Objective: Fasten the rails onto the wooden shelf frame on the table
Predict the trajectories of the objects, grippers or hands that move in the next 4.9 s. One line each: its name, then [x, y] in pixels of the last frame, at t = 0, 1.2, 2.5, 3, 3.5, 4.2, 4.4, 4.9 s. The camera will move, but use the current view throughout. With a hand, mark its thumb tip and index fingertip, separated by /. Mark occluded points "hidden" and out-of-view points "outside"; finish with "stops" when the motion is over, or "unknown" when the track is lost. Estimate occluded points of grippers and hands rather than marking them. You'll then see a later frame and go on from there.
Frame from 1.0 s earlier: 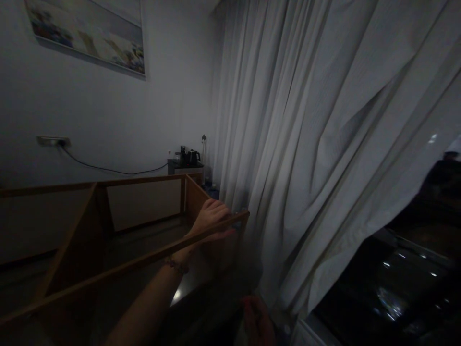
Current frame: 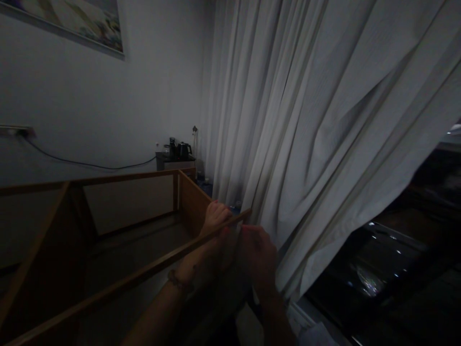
left hand: [229, 228]/[234, 224] [232, 218]/[232, 223] [232, 217]/[233, 222] [230, 220]/[231, 226] [230, 220]/[231, 226] [232, 222]/[234, 222] [234, 224]/[235, 220] [236, 223]/[233, 224]
right hand: [245, 229]/[241, 230] [234, 223]/[240, 221] [233, 221]/[233, 230] [234, 222]/[233, 228] [233, 222]/[234, 230] [241, 267]/[238, 268] [230, 283]/[225, 285] [227, 280]/[223, 283]

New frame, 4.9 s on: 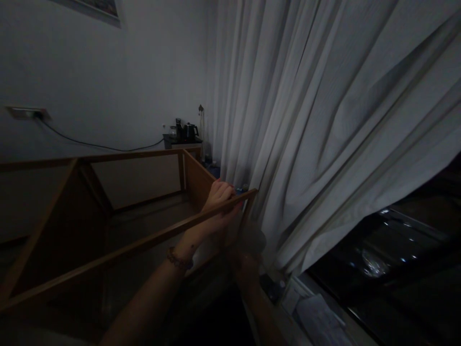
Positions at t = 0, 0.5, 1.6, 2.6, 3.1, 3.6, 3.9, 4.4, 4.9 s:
left hand: [240, 201]/[237, 202] [240, 202]/[239, 201] [239, 203]/[242, 193] [240, 201]/[239, 201] [241, 201]/[241, 201] [241, 200]/[241, 201] [243, 201]/[241, 202] stops
right hand: [231, 253]/[228, 256] [231, 254]/[228, 255] [231, 252]/[227, 255] [226, 249]/[228, 245] [227, 249]/[228, 244] [229, 251]/[229, 240] [244, 253]/[245, 235] [251, 265]/[249, 253] [253, 265]/[251, 265]

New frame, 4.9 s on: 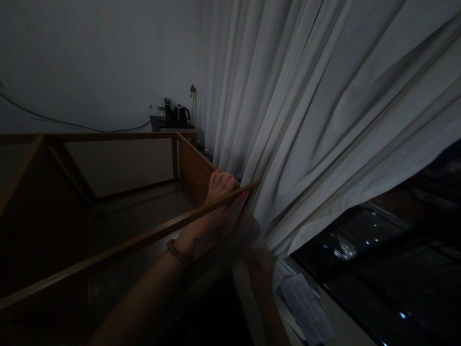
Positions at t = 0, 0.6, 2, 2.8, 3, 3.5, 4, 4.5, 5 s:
right hand: [246, 253]/[243, 253] [234, 254]/[229, 253] [231, 255]/[226, 252] [232, 259]/[225, 251] [232, 261]/[223, 248] [232, 255]/[227, 245] [234, 252]/[232, 246] [231, 253]/[231, 259] [234, 250]/[229, 248]

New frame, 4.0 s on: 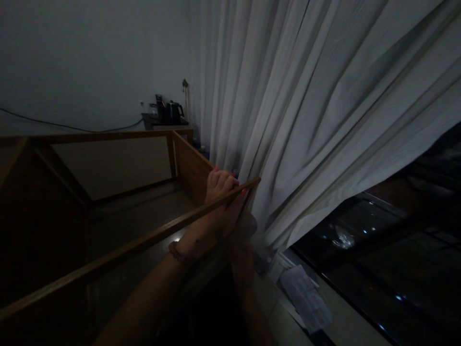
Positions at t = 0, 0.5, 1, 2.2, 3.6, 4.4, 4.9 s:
right hand: [236, 248]/[234, 242] [232, 249]/[233, 255] [235, 246]/[231, 244] [229, 254]/[225, 248] [232, 248]/[227, 252] [230, 251]/[227, 244] [233, 249]/[231, 249]

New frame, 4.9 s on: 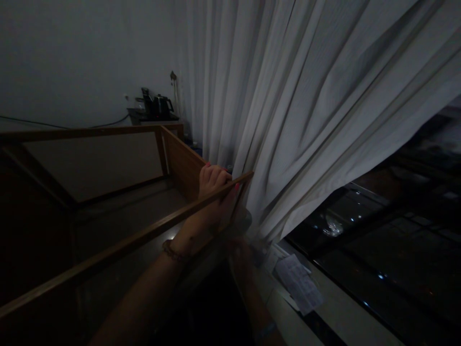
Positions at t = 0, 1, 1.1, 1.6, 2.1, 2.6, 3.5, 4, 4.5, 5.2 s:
right hand: [229, 243]/[227, 243] [230, 242]/[226, 245] [229, 243]/[225, 247] [226, 252]/[220, 247] [222, 249]/[218, 248] [230, 241]/[223, 245] [229, 249]/[226, 245] [230, 245]/[226, 251] [228, 245]/[225, 243] [224, 249]/[220, 244]

